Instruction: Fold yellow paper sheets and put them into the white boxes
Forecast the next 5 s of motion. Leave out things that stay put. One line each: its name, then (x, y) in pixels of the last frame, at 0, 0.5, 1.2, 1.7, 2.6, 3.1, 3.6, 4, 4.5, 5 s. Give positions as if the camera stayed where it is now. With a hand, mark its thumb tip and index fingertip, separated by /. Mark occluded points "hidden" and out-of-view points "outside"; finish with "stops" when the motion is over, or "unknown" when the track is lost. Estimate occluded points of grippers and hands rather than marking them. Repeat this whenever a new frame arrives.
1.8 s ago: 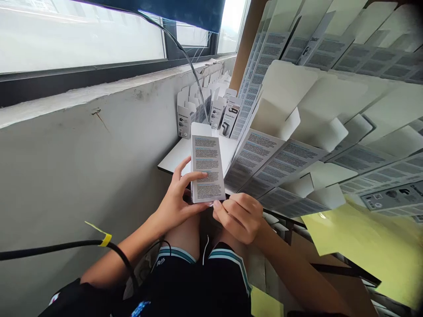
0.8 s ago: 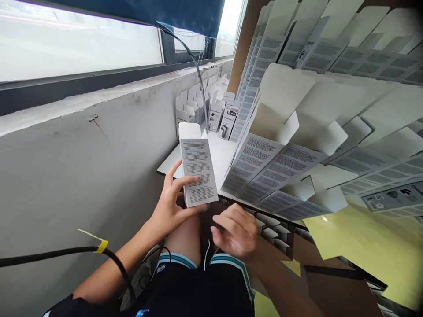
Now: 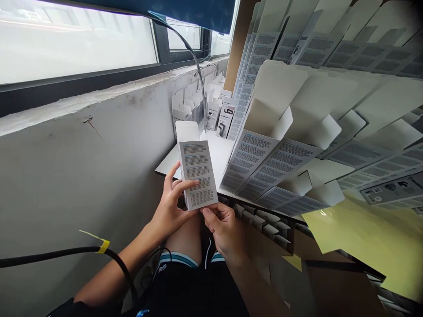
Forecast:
white printed carton: (197, 172) (198, 173) (201, 180) (277, 215) (348, 173) (334, 166) (319, 166) (330, 167) stops
white printed carton: (180, 110) (180, 110) (180, 110) (180, 110) (180, 110) (180, 110) (180, 110) (180, 110) (180, 110) (190, 121)
left hand: (200, 204)/(197, 184) (200, 207)/(198, 187) (203, 217)/(202, 206) (237, 246)/(260, 229) (272, 208)/(281, 187) (271, 209)/(281, 188) (270, 213)/(284, 195) (255, 209)/(261, 203) (194, 148)/(188, 136) (186, 119)/(181, 117)
right hand: (203, 208)/(199, 211) (203, 210)/(199, 214) (204, 218)/(210, 225) (260, 252)/(265, 219) (329, 187)/(338, 169) (316, 183)/(325, 164) unknown

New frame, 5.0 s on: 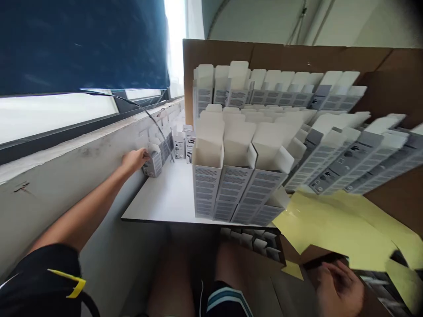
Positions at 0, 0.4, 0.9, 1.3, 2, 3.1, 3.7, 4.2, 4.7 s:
white printed carton: (152, 161) (176, 178) (171, 181) stops
yellow paper sheet: (307, 225) (315, 225) (310, 239) (268, 287) (156, 308) (163, 307) (168, 315) (172, 306) (175, 306)
left hand: (150, 157)/(145, 157) (168, 181)/(164, 177) (195, 252)/(197, 253) (234, 266)/(238, 257) (163, 264)/(169, 259) (176, 290)/(176, 287) (179, 289)/(180, 289) stops
right hand: (318, 262)/(334, 260) (310, 242)/(317, 246) (306, 271)/(307, 266) (239, 300)/(238, 300) (184, 274)/(186, 273) (179, 291)/(189, 310) (185, 290)/(192, 309) (186, 291)/(194, 314) (186, 291)/(193, 310)

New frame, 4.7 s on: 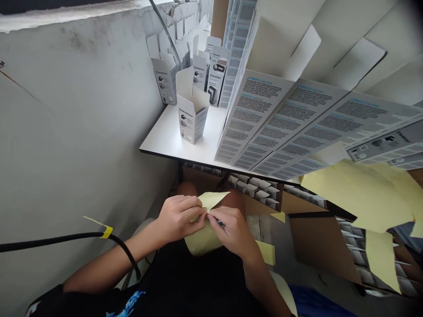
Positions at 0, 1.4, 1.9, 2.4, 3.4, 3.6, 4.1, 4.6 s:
white printed carton: (192, 113) (192, 113) (192, 113) (192, 113) (187, 118) (187, 135) (186, 140) (187, 138)
yellow paper sheet: (206, 225) hidden hidden (348, 184) stops
small dark tweezers: (219, 223) hidden hidden hidden hidden hidden (235, 176) (238, 184)
left hand: (204, 210)/(205, 213) (199, 185)/(199, 192) (202, 181)/(201, 189) (214, 190)/(215, 194) (187, 131)/(169, 105) (179, 149)/(180, 131) (199, 190)/(186, 150) (202, 187)/(189, 148)

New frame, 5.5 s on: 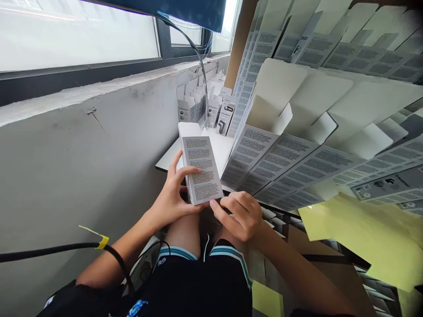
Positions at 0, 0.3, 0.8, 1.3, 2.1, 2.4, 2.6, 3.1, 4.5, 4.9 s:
white printed carton: (201, 167) (197, 165) (206, 172) (210, 174) (214, 178) (213, 179) (214, 180) (212, 179) (206, 181) (207, 181)
left hand: (205, 206)/(201, 174) (203, 204)/(197, 173) (206, 211)/(202, 178) (209, 218)/(205, 181) (213, 216)/(211, 183) (213, 214)/(210, 183) (215, 217)/(211, 181) (216, 211)/(209, 181) (206, 205)/(200, 180) (207, 206)/(202, 180)
right hand: (217, 207)/(212, 203) (216, 218)/(211, 213) (209, 206)/(210, 193) (215, 210)/(216, 191) (217, 214)/(219, 192) (217, 216)/(218, 193) (217, 215)/(219, 194) (213, 216)/(223, 186) (202, 218)/(217, 180) (205, 219)/(218, 182)

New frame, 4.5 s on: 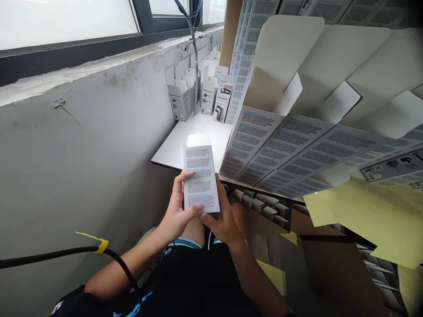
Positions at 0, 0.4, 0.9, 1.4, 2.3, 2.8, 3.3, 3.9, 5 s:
white printed carton: (200, 176) (201, 176) (205, 175) (203, 176) (275, 197) outside (421, 152) (391, 150) (383, 149)
left hand: (202, 203)/(194, 175) (203, 203)/(196, 176) (206, 204)/(199, 176) (205, 204)/(199, 176) (214, 185)/(199, 151) (232, 169)/(225, 150) (231, 170)/(228, 159) (233, 171)/(227, 158) (238, 174)/(226, 157)
right hand: (199, 216)/(214, 174) (202, 218)/(216, 175) (195, 217)/(217, 175) (201, 216)/(216, 175) (239, 235)/(239, 202) (369, 206)/(396, 184) (350, 181)/(366, 159) (336, 172)/(357, 151) (295, 176)/(328, 168)

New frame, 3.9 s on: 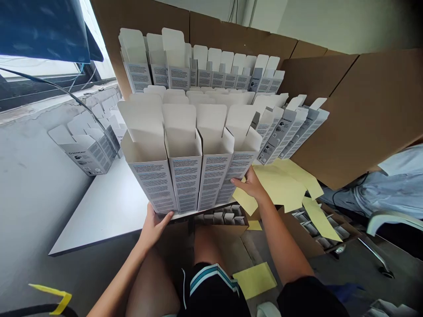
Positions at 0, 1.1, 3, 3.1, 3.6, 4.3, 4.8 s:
white printed carton: (83, 154) (83, 154) (90, 157) (91, 166) (118, 184) stops
yellow paper sheet: (261, 188) (261, 188) (261, 188) (261, 188) (257, 190) (249, 219) (179, 260)
left hand: (170, 210)/(162, 198) (177, 209)/(161, 198) (80, 152)/(74, 156) (79, 159)/(74, 161) (109, 183)/(105, 182) (193, 260)/(196, 244) (171, 248)/(174, 234)
right hand: (232, 179)/(237, 159) (217, 190)/(233, 174) (237, 237)/(242, 232) (243, 232)/(248, 228) (253, 205)/(262, 205) (242, 244)/(245, 247) outside

